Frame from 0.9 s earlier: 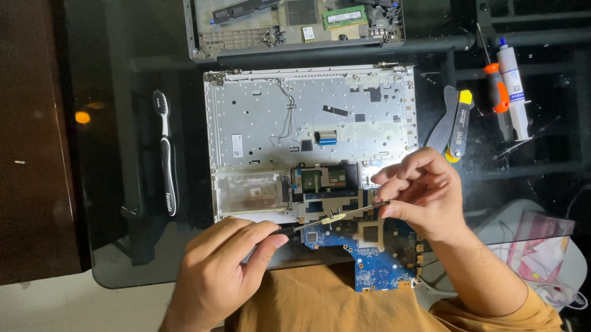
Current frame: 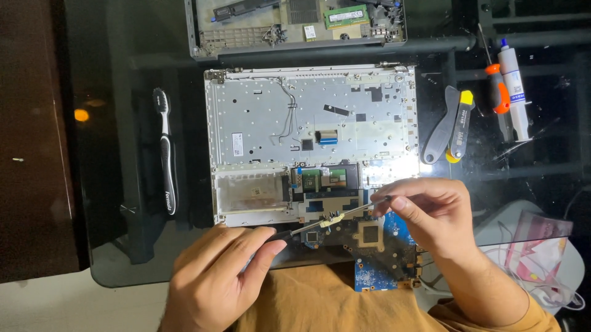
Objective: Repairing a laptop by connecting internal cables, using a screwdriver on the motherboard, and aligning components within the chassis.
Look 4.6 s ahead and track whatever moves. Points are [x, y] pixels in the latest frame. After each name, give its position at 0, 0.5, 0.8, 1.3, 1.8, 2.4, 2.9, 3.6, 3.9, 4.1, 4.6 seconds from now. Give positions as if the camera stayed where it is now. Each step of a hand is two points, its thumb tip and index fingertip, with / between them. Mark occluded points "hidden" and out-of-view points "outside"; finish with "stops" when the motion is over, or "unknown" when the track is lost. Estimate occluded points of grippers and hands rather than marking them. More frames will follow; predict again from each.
black-handled screwdriver with yellow tape on shaft: [323, 222] [315, 229] [309, 235] [311, 237] [313, 238] [313, 232] [314, 227] [314, 228] [295, 222] [256, 191] [267, 163]
small black screw: [390, 197] [395, 201] [391, 205] [384, 210] [379, 215] [380, 213] [382, 207] [382, 206] hidden hidden hidden
left hand: [278, 242]/[271, 236] [276, 245]/[267, 238] [276, 248]/[265, 240] [280, 249]/[267, 242] [275, 253]/[265, 245] [273, 243]/[264, 238] [275, 237]/[267, 234] [278, 237]/[266, 234] [258, 230]/[250, 229] [220, 202]/[210, 206] [229, 149]/[233, 178]
right hand: [394, 203]/[388, 197] [398, 207]/[392, 208] [391, 211]/[388, 210] [384, 216]/[380, 214] [378, 221]/[378, 216] [379, 216]/[377, 205] [385, 209]/[383, 202] [385, 209]/[383, 201] [399, 193]/[396, 175] [382, 206]/[370, 169] [337, 233]/[318, 169]

